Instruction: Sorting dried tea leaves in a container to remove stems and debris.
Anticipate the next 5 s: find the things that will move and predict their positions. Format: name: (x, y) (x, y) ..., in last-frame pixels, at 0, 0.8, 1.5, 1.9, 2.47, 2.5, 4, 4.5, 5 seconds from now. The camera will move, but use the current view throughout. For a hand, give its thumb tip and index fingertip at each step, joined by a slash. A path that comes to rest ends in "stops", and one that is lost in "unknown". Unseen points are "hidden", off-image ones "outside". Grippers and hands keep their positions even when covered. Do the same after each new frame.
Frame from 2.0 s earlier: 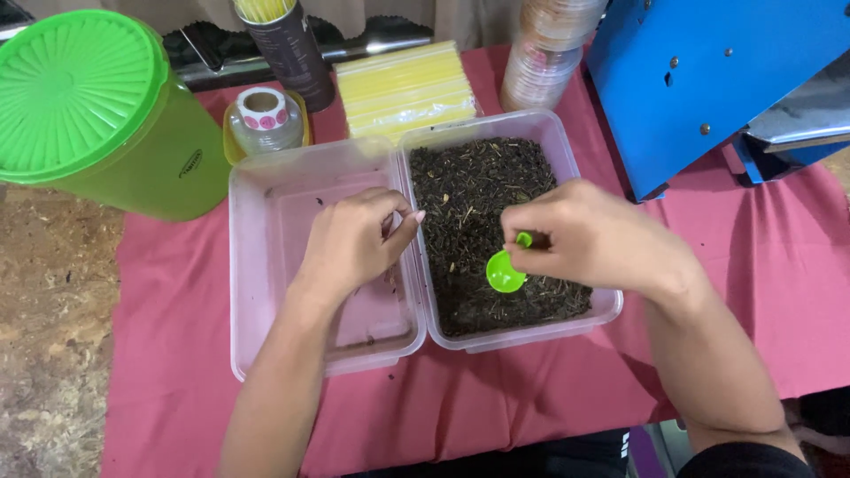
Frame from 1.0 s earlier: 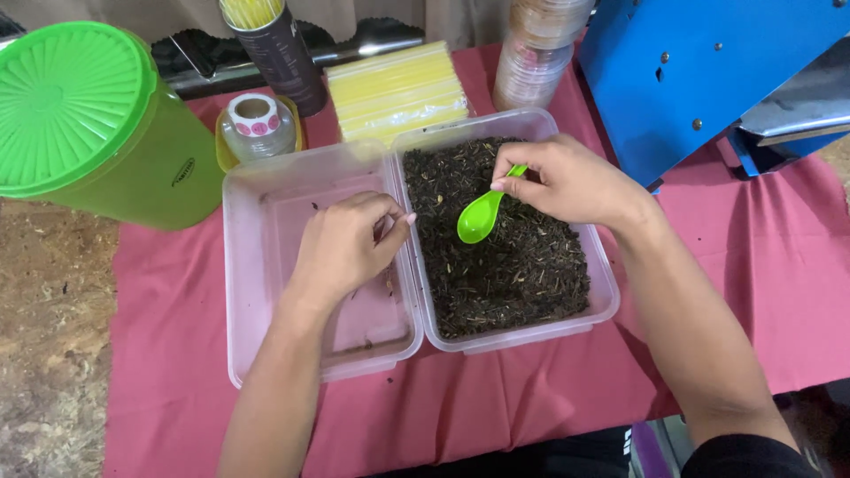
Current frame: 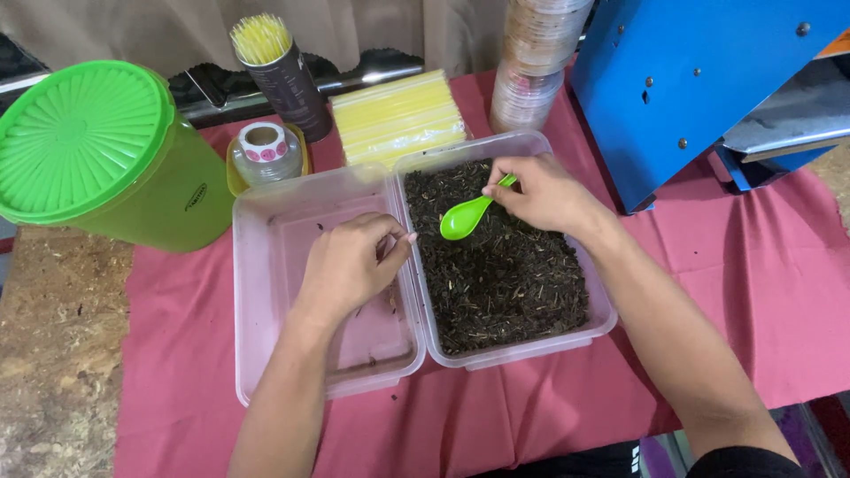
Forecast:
green plastic spoon: (470, 212) (451, 198) (445, 200) (429, 192) (458, 251) (460, 254) (456, 278) (483, 332) (529, 293)
left hand: (407, 244)/(399, 247) (409, 245)/(403, 246) (409, 246)/(400, 248) (403, 259)/(400, 243) (401, 259)/(400, 244) (401, 259)/(401, 244) (402, 262)/(401, 245) stops
right hand: (493, 190)/(492, 193) (488, 196)/(472, 199) (473, 210)/(462, 205) (450, 206)/(446, 207) (502, 259)/(484, 265) (505, 263)/(487, 267) (503, 289)/(473, 289) (532, 332)/(500, 340) (556, 282)/(537, 279)

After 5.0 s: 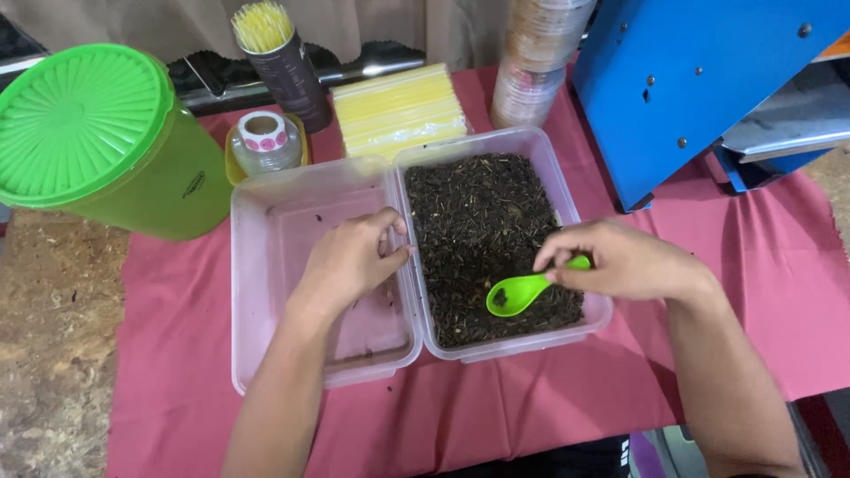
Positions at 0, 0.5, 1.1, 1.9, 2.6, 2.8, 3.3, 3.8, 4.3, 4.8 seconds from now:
green plastic spoon: (526, 288) (540, 243) (531, 176) (518, 178) (527, 155) (530, 153) (521, 198) (521, 180) (530, 171) (534, 153)
right hand: (554, 278)/(535, 274) (564, 223)/(560, 217) (562, 166)/(561, 161) (546, 163)/(544, 159) (553, 143)/(556, 142) (556, 142)/(556, 142) (545, 178)/(550, 176) (547, 161)/(549, 160) (560, 155)/(561, 151) (557, 139)/(566, 138)

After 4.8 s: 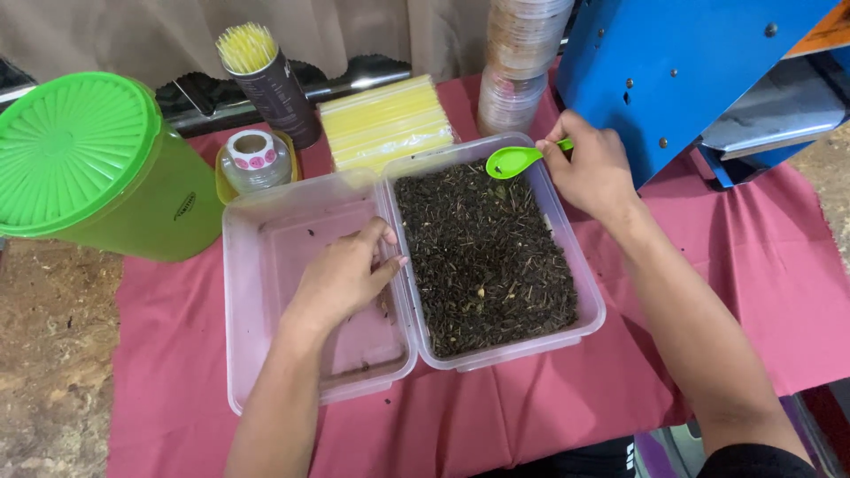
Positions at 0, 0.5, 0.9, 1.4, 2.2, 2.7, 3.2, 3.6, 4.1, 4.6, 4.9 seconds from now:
green plastic spoon: (521, 158) (523, 163) (533, 204) (541, 246) (572, 281) (557, 274) (554, 272) (548, 236) (536, 218) (520, 244) (524, 224)
right hand: (543, 143)/(551, 142) (541, 145)/(544, 144) (561, 176)/(556, 179) (558, 202)/(560, 207) (566, 239)/(572, 250) (560, 232)/(568, 239) (561, 232)/(567, 238) (571, 194)/(576, 208) (567, 187)/(560, 194) (537, 209)/(534, 217) (553, 189)/(546, 197)

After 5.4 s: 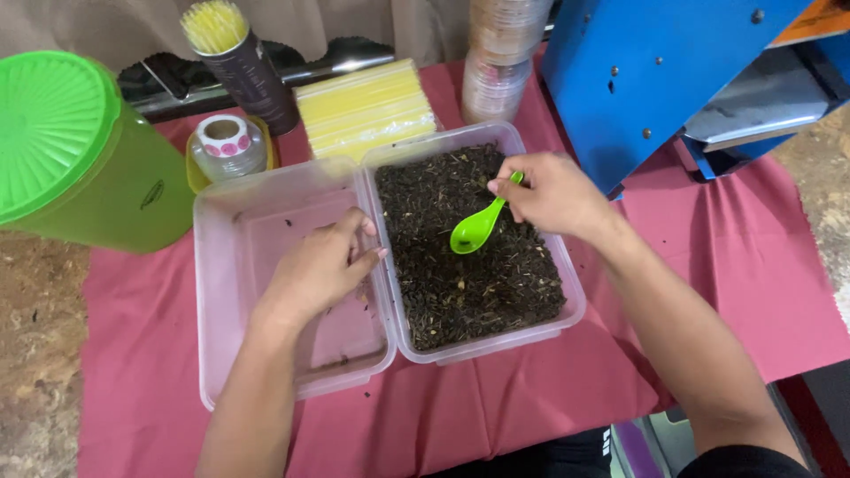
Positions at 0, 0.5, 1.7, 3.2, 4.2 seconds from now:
green plastic spoon: (481, 222) (481, 237) (447, 216) (491, 210) (469, 247)
right hand: (497, 186)/(497, 200) (494, 207)/(501, 211) (476, 239)/(460, 239) (527, 235)/(513, 230) (502, 272)/(486, 261)

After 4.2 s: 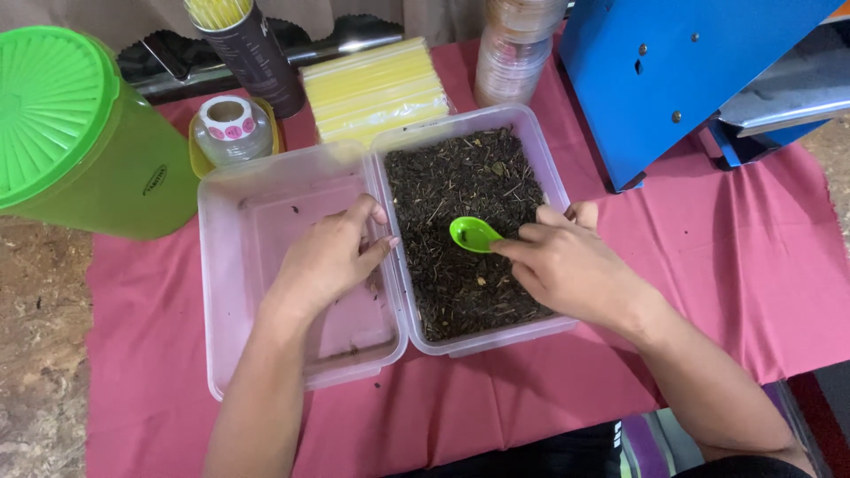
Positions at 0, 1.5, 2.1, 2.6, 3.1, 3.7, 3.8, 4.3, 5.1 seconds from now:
green plastic spoon: (482, 238) (505, 222) (538, 167) (532, 177) (527, 193) (521, 200) (515, 208) (500, 222) (463, 250)
left hand: (385, 248)/(381, 228) (381, 245)/(380, 226) (384, 246)/(380, 226) (383, 244)/(378, 225) (384, 243)/(379, 224) (384, 246)/(379, 227) (384, 247)/(379, 225) (382, 244)/(379, 226) (415, 263)/(417, 252)
right hand: (517, 264)/(500, 252) (534, 246)/(523, 241) (561, 177)/(551, 171) (551, 181)/(540, 179) (549, 193)/(538, 189) (554, 192)/(537, 186) (548, 199)/(532, 193) (529, 213)/(514, 209) (487, 251)/(473, 245)

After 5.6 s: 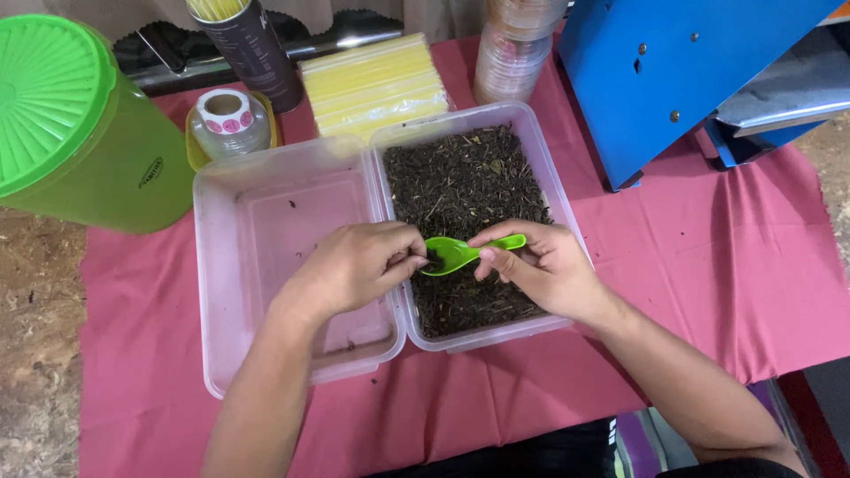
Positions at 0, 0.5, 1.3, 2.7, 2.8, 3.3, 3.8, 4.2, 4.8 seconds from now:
thin brown tea stem: hidden hidden (427, 230) (424, 222) (425, 220) (423, 220) (433, 169) (432, 188) (415, 184)
left hand: (414, 258)/(418, 260) (414, 250)/(412, 246) (409, 236)/(410, 228) (412, 228)/(410, 226) (412, 227)/(411, 228) (407, 221)/(407, 221) (403, 180)/(404, 180) (409, 193)/(409, 196) (384, 193)/(389, 191)
right hand: (483, 251)/(469, 246) (490, 244)/(475, 241) (458, 239)/(444, 220) (440, 204)/(440, 230) (439, 205)/(440, 230) (444, 216)/(439, 219) (461, 168)/(461, 155) (458, 193)/(453, 174) (433, 168)/(436, 169)

